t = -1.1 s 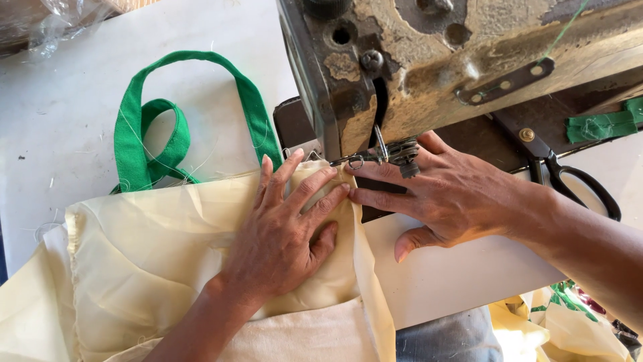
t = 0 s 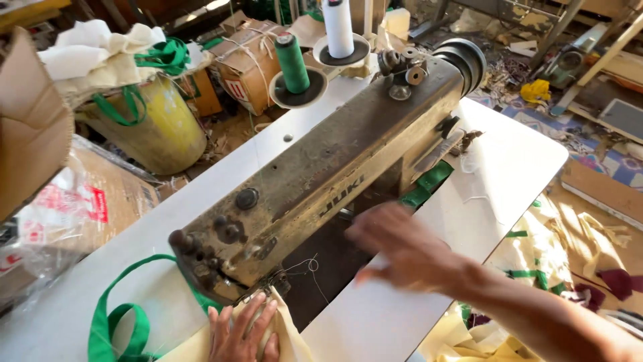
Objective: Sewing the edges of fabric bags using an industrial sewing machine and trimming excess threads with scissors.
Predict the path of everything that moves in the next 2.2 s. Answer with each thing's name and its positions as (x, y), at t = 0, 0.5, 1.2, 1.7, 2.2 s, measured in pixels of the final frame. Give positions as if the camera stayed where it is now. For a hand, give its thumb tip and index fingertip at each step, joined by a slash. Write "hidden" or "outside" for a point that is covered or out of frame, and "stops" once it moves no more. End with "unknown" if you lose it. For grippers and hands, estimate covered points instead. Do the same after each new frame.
cream fabric bag with green handles: (236, 347) outside outside outside outside
right hand: (361, 278)/(354, 230) (422, 216)/(434, 172) (371, 252)/(373, 238) (301, 248)/(311, 259) outside/(411, 361)

